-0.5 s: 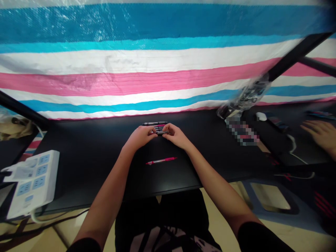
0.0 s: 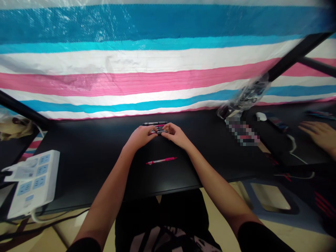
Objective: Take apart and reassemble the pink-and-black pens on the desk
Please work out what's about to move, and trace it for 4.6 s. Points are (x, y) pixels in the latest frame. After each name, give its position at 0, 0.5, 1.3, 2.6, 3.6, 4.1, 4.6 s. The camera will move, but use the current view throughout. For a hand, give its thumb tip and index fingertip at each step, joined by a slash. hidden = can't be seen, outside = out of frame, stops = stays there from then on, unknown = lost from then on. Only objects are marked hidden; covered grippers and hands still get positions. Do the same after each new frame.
black-and-grey pen: (159, 131) (159, 131) (162, 128) (164, 127) stops
right hand: (162, 133)/(164, 131) (163, 132)/(165, 129) (172, 122)/(173, 123) (173, 120)/(174, 122) stops

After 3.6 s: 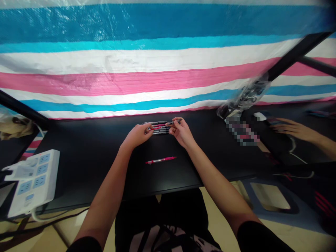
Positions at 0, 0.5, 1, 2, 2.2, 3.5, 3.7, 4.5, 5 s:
right hand: (174, 119)/(175, 121) (174, 120)/(175, 121) (174, 119)/(174, 121) (170, 123)/(168, 123) (169, 124)/(167, 124) (171, 122)/(170, 122) stops

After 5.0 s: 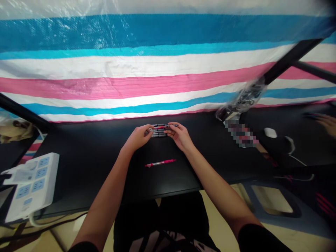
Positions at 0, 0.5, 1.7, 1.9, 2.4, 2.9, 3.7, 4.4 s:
black-and-grey pen: (160, 130) (160, 129) (159, 132) (159, 133) (157, 132) (158, 132) (159, 132) (148, 126)
left hand: (152, 132)/(155, 130) (153, 132)/(155, 130) (156, 134)/(158, 132) (156, 135)/(159, 134) (154, 134)/(157, 132) (157, 135)/(158, 133) (158, 134)/(159, 129) (132, 117)/(143, 126)
right hand: (170, 125)/(170, 124) (171, 124)/(171, 125) (162, 131)/(165, 130) (162, 131)/(165, 134) (165, 129)/(166, 133) (166, 131)/(168, 133) (168, 127)/(173, 137) (164, 124)/(165, 134)

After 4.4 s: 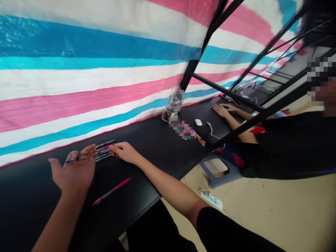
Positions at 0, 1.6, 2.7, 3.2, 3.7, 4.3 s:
black-and-grey pen: (84, 157) hidden hidden hidden (98, 160) (104, 163)
right hand: (106, 147)/(112, 156) (114, 143)/(121, 150) (93, 166)/(97, 163) (95, 165)/(96, 163) (110, 156)/(110, 156) (117, 158)/(118, 158)

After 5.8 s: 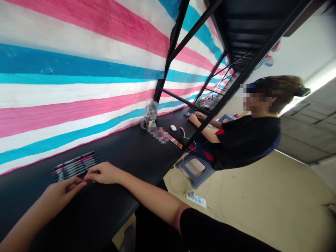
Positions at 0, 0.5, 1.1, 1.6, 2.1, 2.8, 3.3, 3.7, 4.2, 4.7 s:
pink pen: (83, 181) (66, 177) (70, 180) (65, 178) (75, 181) (87, 169) (84, 171) (87, 169) (103, 155) (98, 160)
right hand: (85, 178)/(86, 182) (67, 170)/(77, 175) (71, 175)/(80, 175) (71, 174)/(75, 174) (80, 179)/(82, 176) (94, 159)/(98, 160) (90, 161)/(93, 163) (91, 159)/(95, 161) (106, 148)/(107, 151) (102, 154)/(103, 155)

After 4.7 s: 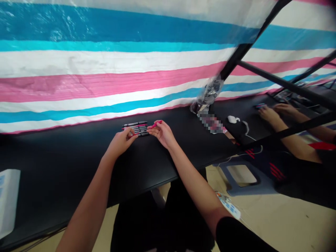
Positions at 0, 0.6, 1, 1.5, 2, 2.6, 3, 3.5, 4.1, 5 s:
pink pen: (152, 127) (147, 131) (145, 132) (142, 132) (145, 129) (147, 128) (146, 128) (137, 138) stops
left hand: (137, 136)/(133, 137) (138, 138)/(135, 139) (138, 137)/(137, 140) (140, 137)/(136, 139) (138, 135)/(139, 133) (136, 134)/(138, 131) (137, 134)/(139, 131) (135, 140)/(135, 138) (134, 137)/(134, 136) (137, 137)/(137, 136)
right hand: (156, 123)/(156, 123) (152, 125)/(152, 126) (149, 127)/(149, 127) (147, 128)/(148, 128) (150, 126)/(151, 126) (152, 125)/(154, 124) (151, 126)/(154, 124) (142, 138)/(143, 135) (144, 135)/(146, 132) (147, 131)/(149, 137)

